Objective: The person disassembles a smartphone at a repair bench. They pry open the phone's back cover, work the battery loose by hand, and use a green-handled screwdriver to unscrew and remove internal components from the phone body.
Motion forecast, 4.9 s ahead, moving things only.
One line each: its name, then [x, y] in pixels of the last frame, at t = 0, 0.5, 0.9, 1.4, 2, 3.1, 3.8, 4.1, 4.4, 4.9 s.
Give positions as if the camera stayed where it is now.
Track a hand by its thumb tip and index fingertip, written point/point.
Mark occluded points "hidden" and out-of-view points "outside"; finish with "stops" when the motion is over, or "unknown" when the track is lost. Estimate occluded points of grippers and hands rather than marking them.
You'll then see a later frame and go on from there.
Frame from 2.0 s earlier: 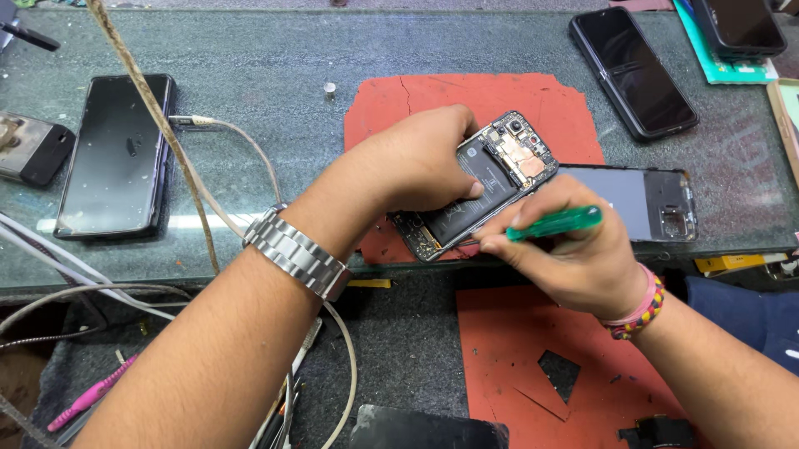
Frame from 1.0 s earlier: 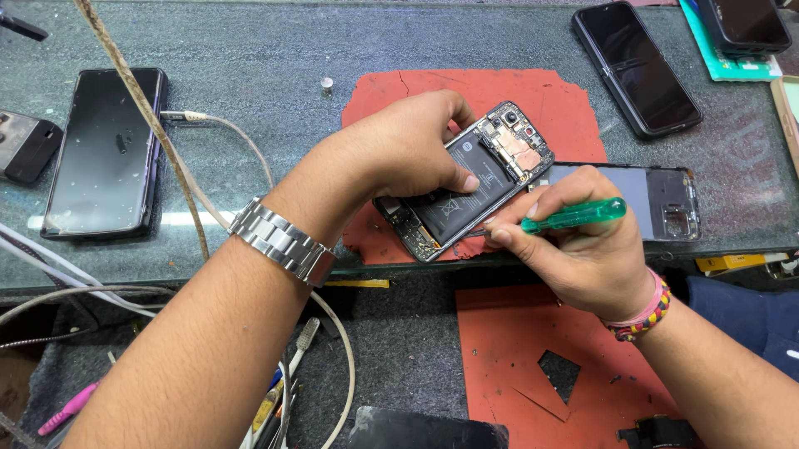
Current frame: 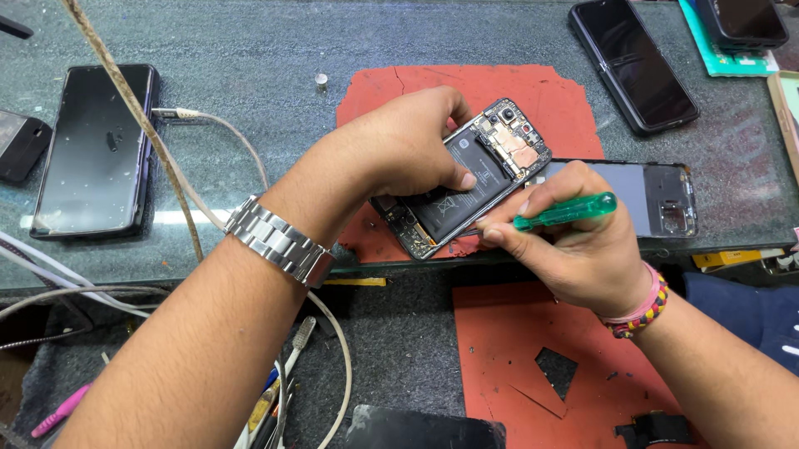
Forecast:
opened smartphone body: [463, 180] [457, 172] [450, 132] [381, 342] [377, 374] [415, 383] [403, 374] [398, 376] [342, 375] [336, 358]
green-handled screwdriver: [542, 220] [562, 207] [573, 202] [564, 198] [561, 204] hidden hidden hidden hidden hidden
left hand: [467, 189]/[465, 129] [465, 180]/[461, 125] [452, 114]/[455, 115] [360, 294]/[398, 293] [364, 327]/[385, 363] [410, 341]/[433, 415] [372, 319]/[415, 348] [373, 343]/[405, 344] [312, 333]/[347, 324] [309, 327]/[332, 314]
right hand: [504, 234]/[536, 208] [518, 220]/[554, 194] [535, 213]/[567, 186] [530, 206]/[560, 177] [524, 204]/[560, 193] [471, 434]/outside [455, 424]/[469, 413] [465, 437]/[479, 442] [454, 437]/[459, 428] [442, 424]/[440, 411]

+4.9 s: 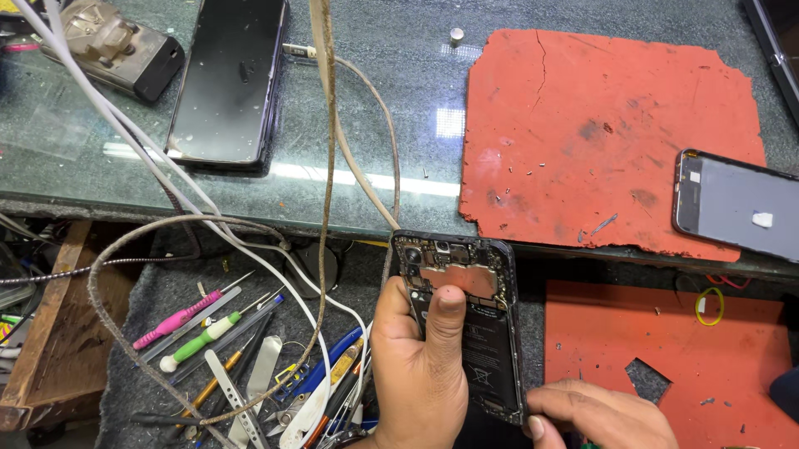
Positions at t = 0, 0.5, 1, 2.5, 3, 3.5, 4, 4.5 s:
opened smartphone body: [472, 331] [489, 336] [484, 331] [530, 388] [529, 387] [530, 388] [523, 385] [519, 382]
green-handled screwdriver: hidden [582, 442] [593, 446] hidden hidden outside outside [532, 445]
left hand: [453, 293]/[461, 284] [477, 308]/[470, 302] [461, 274]/[489, 279] [527, 336]/[537, 429] [521, 337]/[536, 428] [522, 338]/[538, 426] [521, 332]/[536, 415] [517, 328]/[535, 406]
right hand: [537, 416]/[537, 403] [539, 418]/[538, 415] [537, 436]/[540, 438] [556, 425]/[556, 444] [564, 427]/outside outside/[545, 448] outside outside

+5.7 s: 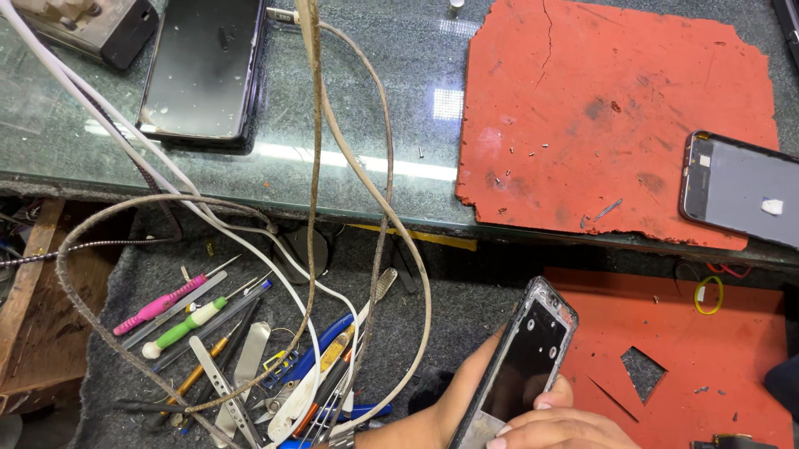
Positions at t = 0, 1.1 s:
opened smartphone body: [518, 372] [467, 350]
left hand: [521, 318]/[526, 405] [465, 294]/[566, 283]
right hand: [520, 417]/[514, 415] [625, 370]/[637, 354]

